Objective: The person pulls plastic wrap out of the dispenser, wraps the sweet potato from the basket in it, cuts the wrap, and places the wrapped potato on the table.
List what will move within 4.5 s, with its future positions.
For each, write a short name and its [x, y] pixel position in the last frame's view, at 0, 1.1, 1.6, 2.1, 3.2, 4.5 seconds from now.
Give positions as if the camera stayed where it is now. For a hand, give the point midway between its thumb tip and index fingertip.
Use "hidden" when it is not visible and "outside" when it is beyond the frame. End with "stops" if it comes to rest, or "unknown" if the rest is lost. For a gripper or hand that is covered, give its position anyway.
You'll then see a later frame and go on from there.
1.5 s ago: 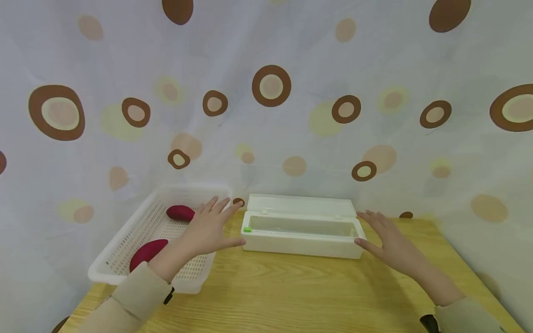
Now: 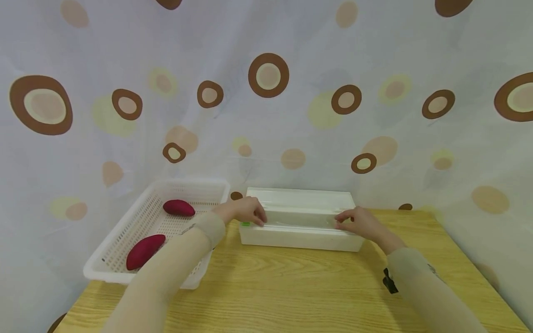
clear plastic wrap sheet: [300, 225] [300, 223] [301, 221] [302, 219] [303, 213] [302, 209]
left hand: [272, 222] [269, 219] [267, 218] [268, 213] [266, 201] [266, 191]
right hand: [338, 221] [340, 221] [343, 221] [347, 220] [353, 210] [357, 205]

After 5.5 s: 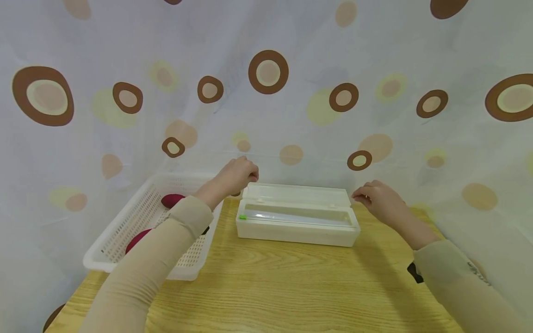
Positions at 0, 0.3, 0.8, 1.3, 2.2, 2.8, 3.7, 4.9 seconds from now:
clear plastic wrap sheet: [301, 203] [301, 202] [302, 199] [302, 196] [304, 191] [303, 190] [305, 186] [304, 180]
left hand: [264, 180] [264, 177] [263, 173] [263, 169] [263, 159] [264, 157] [263, 151] [260, 140]
right hand: [357, 199] [357, 197] [359, 193] [362, 189] [365, 179] [368, 177] [371, 166] [373, 150]

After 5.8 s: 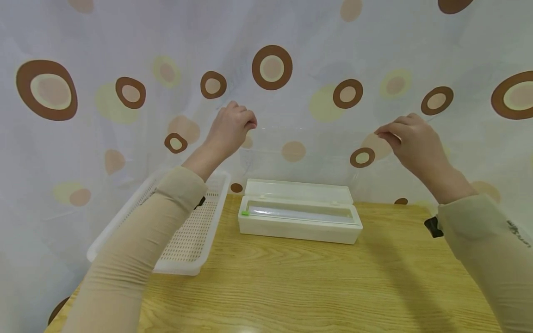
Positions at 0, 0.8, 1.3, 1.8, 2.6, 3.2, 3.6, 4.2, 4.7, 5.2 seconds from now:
clear plastic wrap sheet: [308, 172] [308, 176] [309, 180] [310, 187] [312, 202] [312, 213] [310, 227] [308, 241] [306, 249] [303, 255]
left hand: [262, 128] [261, 135] [262, 138] [262, 148] [257, 182] [251, 208] [249, 233] [249, 262] [249, 283] [250, 297]
right hand: [380, 136] [379, 144] [385, 150] [390, 160] [399, 197] [399, 216] [397, 234] [391, 251] [382, 257] [370, 266]

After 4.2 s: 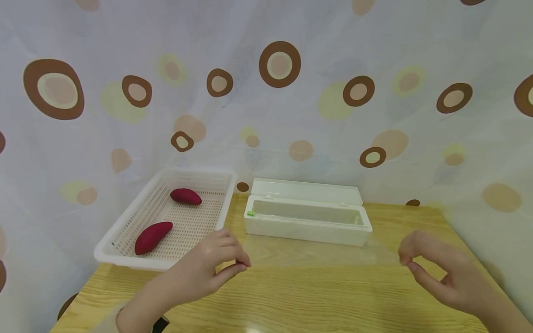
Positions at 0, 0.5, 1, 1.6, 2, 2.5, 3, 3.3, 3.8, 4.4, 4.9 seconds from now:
clear plastic wrap sheet: [316, 246] [314, 254] [311, 259] [309, 264] [308, 266] [307, 270] stops
left hand: [255, 266] [255, 287] [255, 301] [257, 305] [256, 309] [251, 310] [245, 280] [233, 244] [214, 218] [196, 214] [188, 220]
right hand: [405, 259] [394, 263] [381, 272] [375, 283] [373, 288] [374, 297] stops

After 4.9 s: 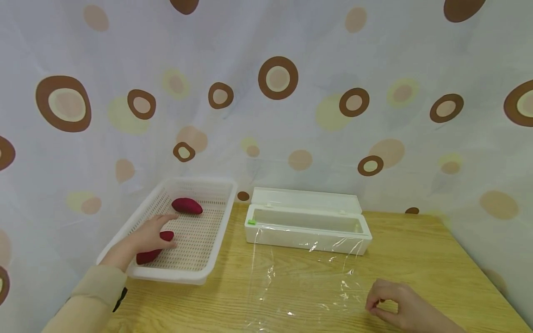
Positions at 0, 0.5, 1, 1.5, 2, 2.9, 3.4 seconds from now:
purple-red sweet potato: [154, 249] [156, 248] [157, 249] [163, 244] [170, 235] [188, 215] [210, 209]
left hand: [189, 229] [184, 237] [183, 241] [187, 235] [194, 226] [211, 209] [229, 204]

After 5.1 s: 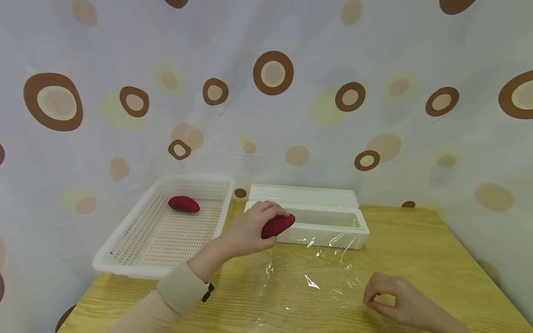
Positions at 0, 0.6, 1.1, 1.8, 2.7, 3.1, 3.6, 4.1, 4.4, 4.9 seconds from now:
purple-red sweet potato: [272, 228] [287, 249] [297, 269] [304, 281] [307, 293] stops
left hand: [287, 225] [302, 246] [313, 266] [319, 279] [323, 291] [322, 290] [308, 285] [283, 288] [270, 298] [259, 320]

